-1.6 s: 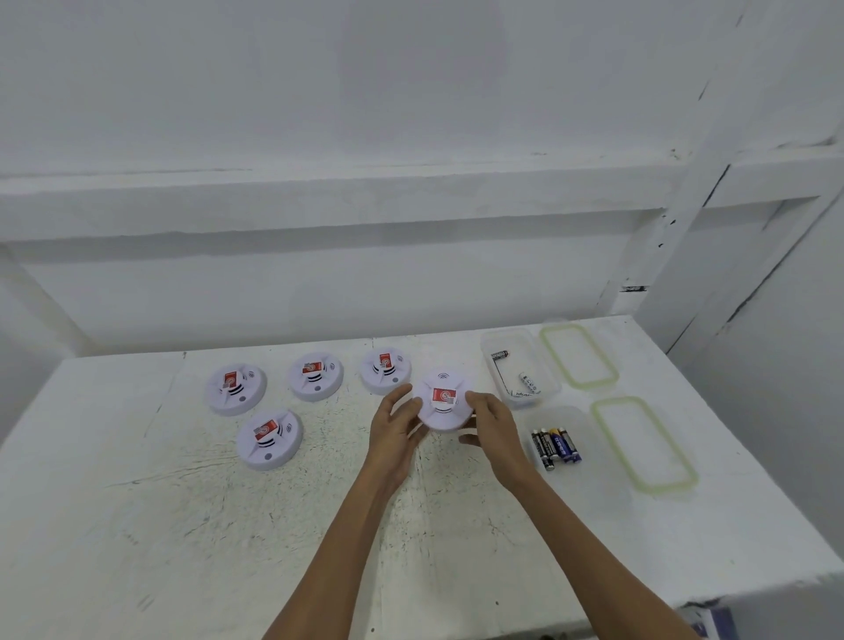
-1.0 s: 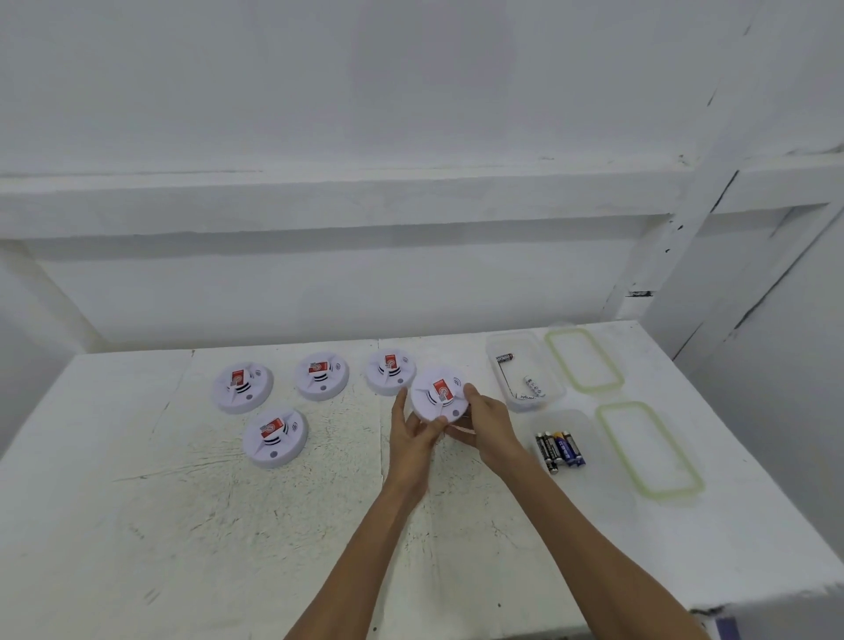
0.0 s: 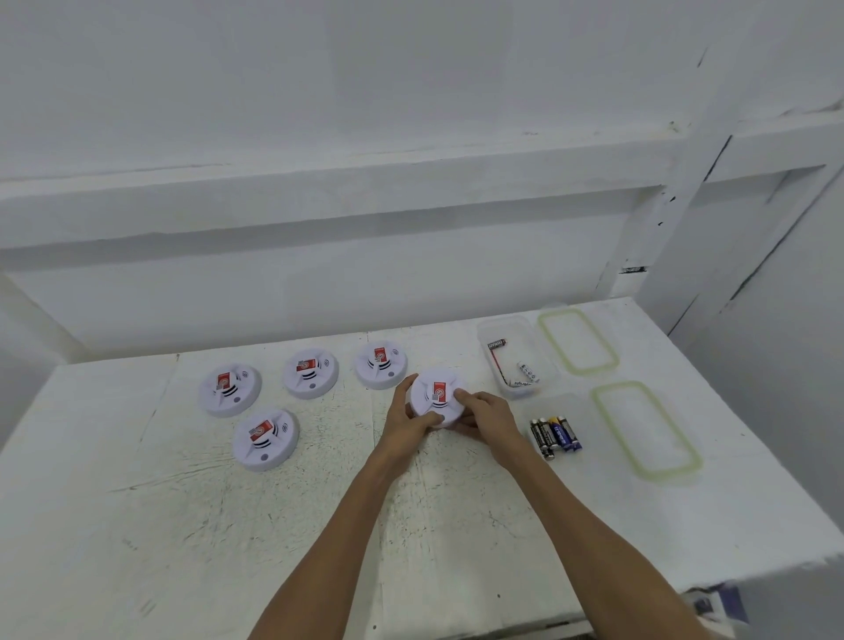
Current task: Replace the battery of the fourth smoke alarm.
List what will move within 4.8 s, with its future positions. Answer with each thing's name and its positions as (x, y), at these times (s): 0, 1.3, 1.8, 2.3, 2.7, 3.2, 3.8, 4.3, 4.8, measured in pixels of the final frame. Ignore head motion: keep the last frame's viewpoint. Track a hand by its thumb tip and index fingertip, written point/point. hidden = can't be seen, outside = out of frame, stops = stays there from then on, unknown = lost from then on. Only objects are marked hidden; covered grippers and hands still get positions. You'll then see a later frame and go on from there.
left hand: (440, 419)/(426, 378) (428, 411)/(426, 383) stops

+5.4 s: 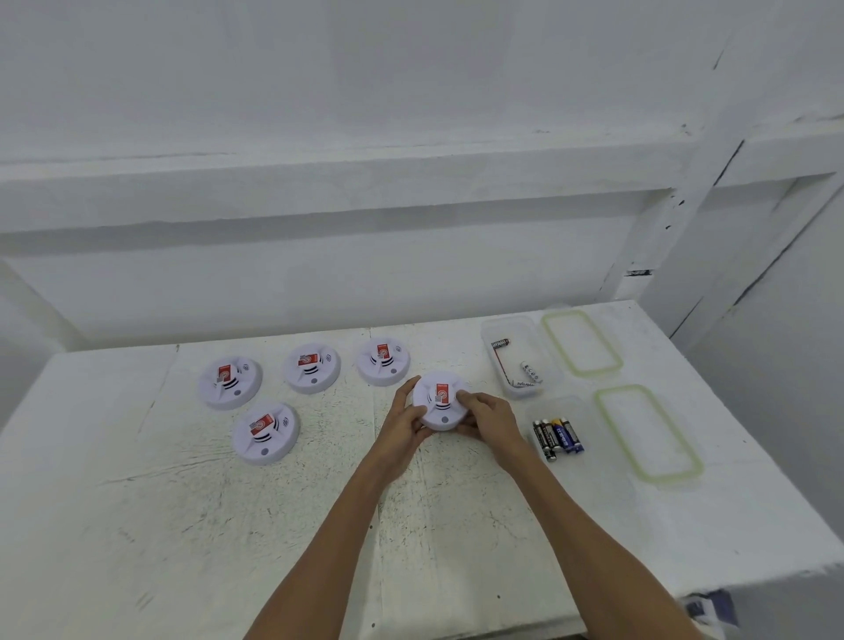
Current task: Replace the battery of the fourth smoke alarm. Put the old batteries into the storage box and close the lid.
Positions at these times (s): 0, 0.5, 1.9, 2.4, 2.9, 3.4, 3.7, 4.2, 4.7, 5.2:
round white smoke alarm: (442, 400) (382, 411) (371, 414) stops
small clear green-rimmed lid: (582, 342) (582, 342) (582, 342) (569, 342) (511, 350) (510, 347) (512, 352) (513, 345) (520, 343) (521, 344)
left hand: (427, 409)/(424, 381) (395, 438)/(365, 395) (495, 376)/(479, 360) (498, 362)/(487, 350) (484, 330)/(502, 350) (502, 346)/(488, 348) (502, 357)/(482, 355) (500, 352)/(483, 349) (504, 353)/(482, 308) (502, 350)/(497, 316)
right hand: (459, 395)/(453, 405) (400, 400)/(407, 397) (555, 328)/(552, 328) (585, 364)/(617, 353) (519, 383)/(533, 362) (533, 362)/(555, 344) (549, 356)/(560, 354) (545, 353)/(551, 354) (539, 378)/(541, 339) (540, 381)/(547, 341)

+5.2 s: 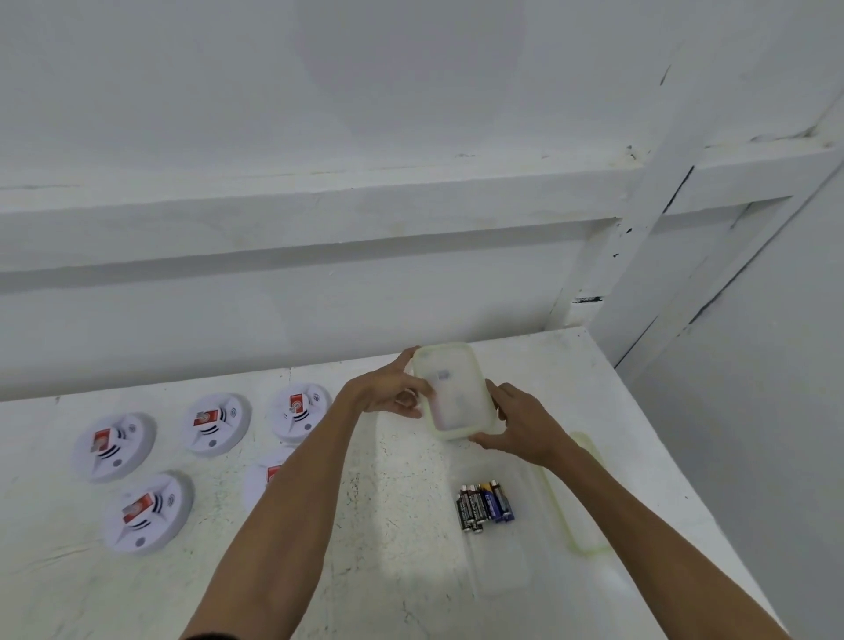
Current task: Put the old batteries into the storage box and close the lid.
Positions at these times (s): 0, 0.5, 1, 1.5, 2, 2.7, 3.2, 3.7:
large clear green-rimmed lid: (580, 497) (585, 493) (587, 493) (505, 520) (493, 518) stops
left hand: (431, 401)/(430, 356) (431, 424)/(428, 424) (463, 504)/(449, 497) (465, 502)/(455, 503) (465, 502)/(454, 501) (453, 504)/(444, 497) (459, 511)/(443, 496) (463, 532)/(438, 479)
right hand: (469, 440)/(482, 387) (541, 447)/(585, 424) (566, 488)/(624, 454) (497, 518)/(507, 482) (495, 504)/(508, 476) (504, 498)/(521, 485) (504, 497)/(524, 504) (501, 503)/(524, 475)

